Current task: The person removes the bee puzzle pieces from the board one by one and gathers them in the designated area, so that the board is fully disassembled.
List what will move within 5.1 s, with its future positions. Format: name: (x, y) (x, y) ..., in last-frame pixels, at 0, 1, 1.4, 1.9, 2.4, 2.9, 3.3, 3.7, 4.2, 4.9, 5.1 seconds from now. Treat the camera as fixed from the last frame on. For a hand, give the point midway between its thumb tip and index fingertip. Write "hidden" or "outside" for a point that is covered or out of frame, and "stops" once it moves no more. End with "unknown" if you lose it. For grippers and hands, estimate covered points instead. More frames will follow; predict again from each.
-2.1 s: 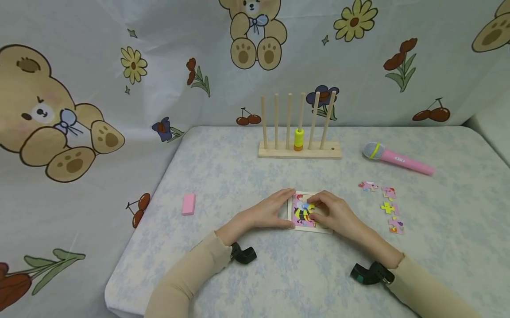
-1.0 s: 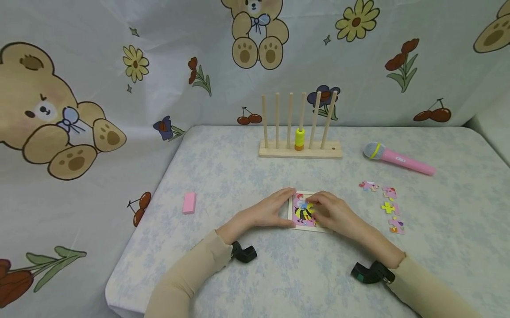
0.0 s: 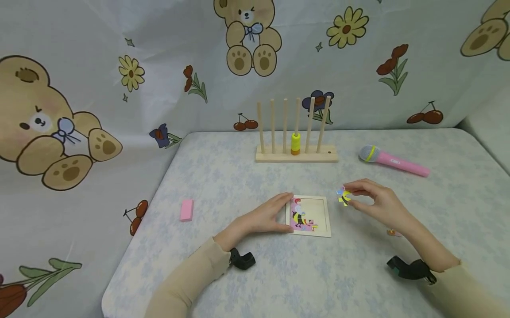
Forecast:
yellow and blue bee-body puzzle piece: (343, 196) (368, 203) (369, 204) stops
right hand: (350, 196) (376, 203) (375, 204) (375, 205) (376, 197) (327, 212) (313, 218) (314, 222) (312, 229) stops

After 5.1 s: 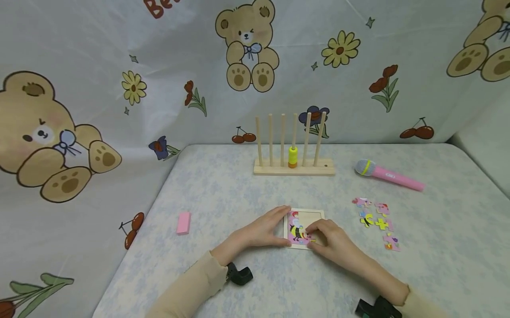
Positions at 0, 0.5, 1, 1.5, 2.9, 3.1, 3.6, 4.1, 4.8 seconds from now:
pink edge puzzle piece with bee legs: (308, 240) (307, 240) (309, 238) (309, 238) (369, 234) stops
right hand: (311, 240) (310, 240) (309, 241) (309, 241) (376, 236) (378, 237) (377, 231) (373, 209) (310, 208)

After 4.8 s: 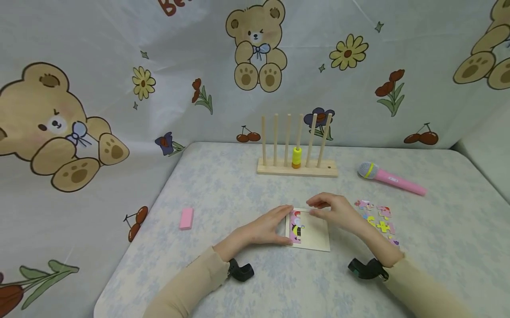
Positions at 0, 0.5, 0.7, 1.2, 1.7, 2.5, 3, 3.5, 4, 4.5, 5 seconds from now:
pink corner puzzle piece with red motif: (296, 215) (295, 215) (296, 215) (296, 215) (296, 214) (296, 215) (296, 215) (296, 214) (312, 193) (341, 197) (342, 199)
right hand: (314, 208) (302, 216) (301, 217) (302, 219) (302, 220) (300, 219) (301, 218) (301, 218) (319, 198) (349, 198) (348, 199)

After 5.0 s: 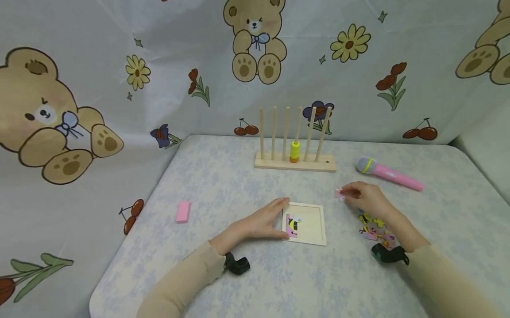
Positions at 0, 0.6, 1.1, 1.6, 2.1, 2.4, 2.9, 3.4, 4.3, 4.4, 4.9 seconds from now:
edge puzzle piece with bee wing and stripes: (292, 222) (292, 222) (293, 221) (293, 221) (293, 221) (293, 221) (293, 219) (310, 207) (344, 211) stops
right hand: (346, 195) (299, 219) (297, 223) (298, 222) (299, 220) (298, 220) (298, 220) (315, 207) (336, 209) (322, 215) (298, 231)

